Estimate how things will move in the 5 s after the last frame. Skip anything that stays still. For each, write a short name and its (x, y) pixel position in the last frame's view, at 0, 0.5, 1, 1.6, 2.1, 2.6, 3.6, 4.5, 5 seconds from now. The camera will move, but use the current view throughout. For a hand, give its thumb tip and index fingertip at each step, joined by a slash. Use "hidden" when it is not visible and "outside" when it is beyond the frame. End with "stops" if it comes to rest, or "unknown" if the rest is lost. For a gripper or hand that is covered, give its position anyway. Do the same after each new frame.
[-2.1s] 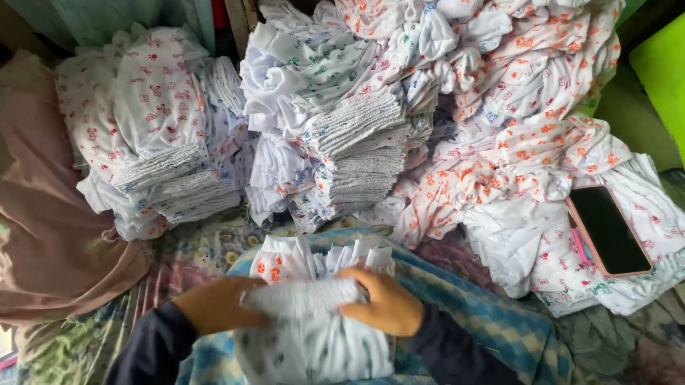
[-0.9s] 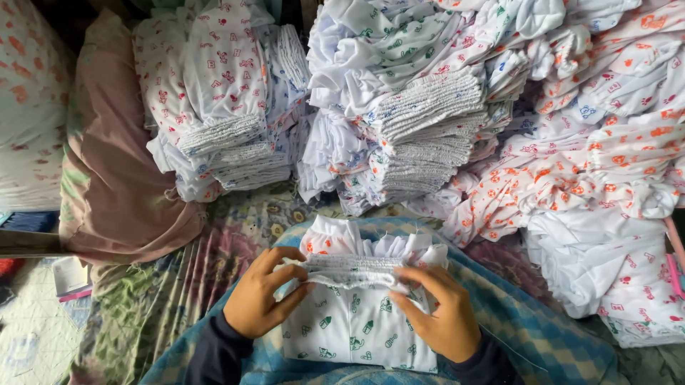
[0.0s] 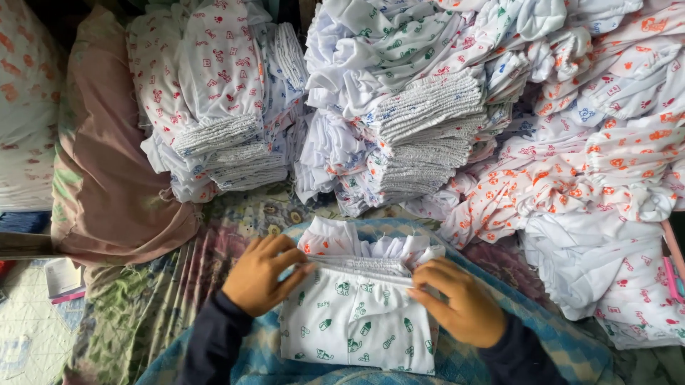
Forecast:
left hand: (310, 269)/(301, 263) (383, 304)/(403, 279) (372, 304)/(386, 271) (380, 299)/(399, 272) (384, 300)/(400, 269) (361, 308)/(383, 273) (377, 298)/(397, 266) (362, 307)/(376, 273) (372, 303)/(389, 267)
right hand: (410, 292)/(419, 293) (399, 307)/(404, 281) (397, 282)/(405, 274) (401, 290)/(398, 288) (395, 296)/(391, 289) (393, 275)/(396, 258) (397, 290)/(403, 275) (390, 274)/(398, 270) (399, 286)/(386, 290)

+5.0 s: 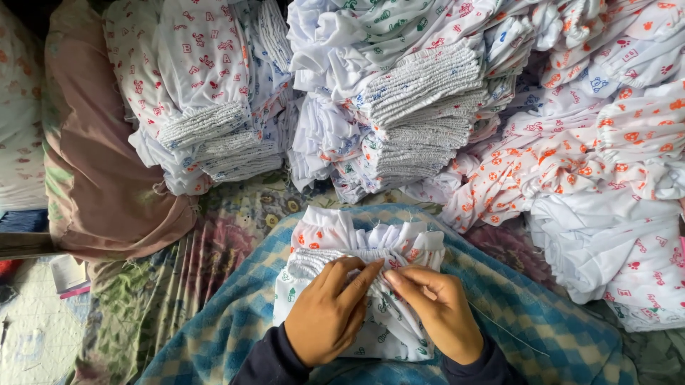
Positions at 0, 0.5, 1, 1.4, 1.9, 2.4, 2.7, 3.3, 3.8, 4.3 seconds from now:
left hand: (364, 297)/(381, 260) (352, 308)/(372, 275) (351, 310)/(366, 275) (357, 305)/(372, 266) (358, 298)/(376, 260) (351, 309)/(376, 271) (349, 308)/(369, 270) (355, 303)/(374, 261) (349, 301)/(365, 261) (353, 296)/(372, 255)
right hand: (394, 278)/(381, 281) (389, 265)/(392, 251) (374, 267)/(389, 257) (387, 270)/(390, 266) (390, 275)/(375, 273) (394, 257)/(397, 262) (380, 257)/(389, 255) (381, 280)/(380, 269) (376, 284)/(368, 278) (403, 259)/(378, 266)

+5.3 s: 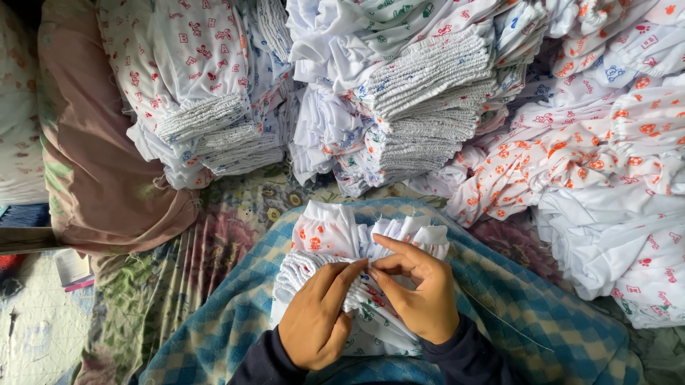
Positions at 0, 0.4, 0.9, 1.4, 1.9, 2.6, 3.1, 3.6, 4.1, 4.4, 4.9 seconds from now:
left hand: (348, 306)/(365, 262) (355, 303)/(369, 261) (351, 311)/(376, 277) (348, 323)/(374, 282) (349, 321)/(374, 277) (349, 315)/(370, 269) (351, 313)/(374, 262) (342, 333)/(371, 287) (337, 323)/(366, 279) (337, 322)/(366, 274) (339, 316)/(361, 264)
right hand: (373, 273)/(374, 238) (384, 270)/(383, 234) (403, 259)/(395, 249) (380, 288)/(392, 267) (384, 272)/(381, 257) (376, 287)/(381, 258) (416, 258)/(386, 250) (378, 273)/(390, 288) (380, 273)/(376, 260) (382, 274)/(375, 263) (378, 268)/(372, 246)

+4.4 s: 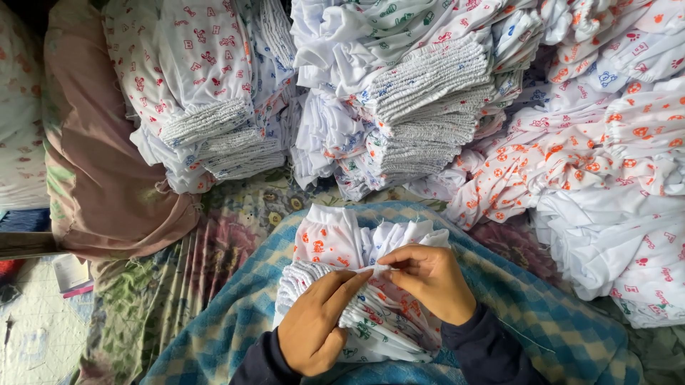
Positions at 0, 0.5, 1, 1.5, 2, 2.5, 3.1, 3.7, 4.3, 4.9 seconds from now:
needle with white thread: (515, 330) (515, 330) (515, 330) (515, 330) (452, 338) (385, 349) (390, 350) (383, 339) (388, 336) (383, 327)
left hand: (343, 320)/(370, 273) (345, 314)/(366, 263) (351, 303)/(379, 266) (362, 313)/(382, 263) (375, 316)/(379, 257) (372, 321)/(378, 256) (377, 326)/(388, 273) (372, 322)/(382, 262) stops
right hand: (385, 274)/(378, 263) (381, 268)/(374, 247) (419, 271)/(409, 282) (459, 286)/(456, 281) (442, 328)/(432, 326) (382, 358)/(381, 357) (384, 339)/(385, 340) (391, 355)/(387, 355) (399, 356)/(393, 340) (393, 339)/(389, 326)

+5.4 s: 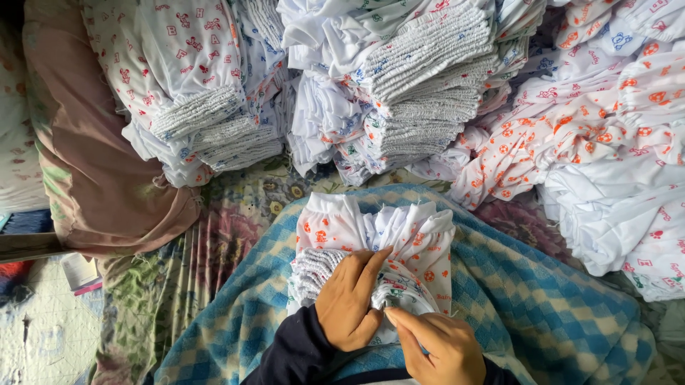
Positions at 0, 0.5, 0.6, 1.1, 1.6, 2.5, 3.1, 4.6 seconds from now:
needle with white thread: (384, 311) (382, 300) hidden hidden hidden (379, 293) (407, 259) (419, 285)
left hand: (378, 308)/(388, 250) (368, 308)/(381, 259) (362, 309)/(376, 263) (360, 298)/(375, 270) (367, 320)/(376, 292) (355, 308)/(372, 281) (338, 316)/(355, 285) (376, 312)/(388, 287)
right hand: (396, 319)/(391, 310) (384, 302)/(381, 296) (376, 306)/(380, 280) (373, 299)/(373, 306) (372, 318)/(369, 306) (377, 273)/(373, 276) (506, 210)/(517, 206) (395, 290)/(439, 294)

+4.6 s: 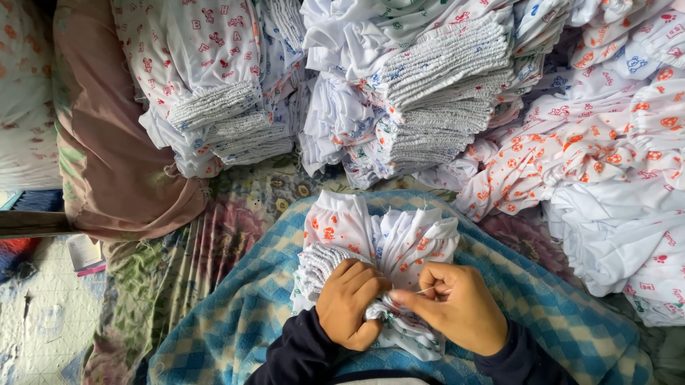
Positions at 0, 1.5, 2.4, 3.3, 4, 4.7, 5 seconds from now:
needle with white thread: (420, 292) hidden hidden (434, 280) (419, 309) (421, 296) (419, 295)
pink and teal thread snips: hidden hidden outside outside outside (666, 256) (566, 270)
left hand: (375, 314)/(390, 290) (350, 299)/(355, 281) (359, 289)/(363, 275) (365, 288)/(368, 267) (367, 321)/(367, 318) (391, 295)/(382, 295) (384, 296)/(372, 297)
right hand: (395, 295)/(439, 302) (396, 290)/(390, 299) (380, 274)/(379, 269) (530, 248)/(530, 248) outside (676, 269)/(680, 248) (566, 287)/(545, 258)

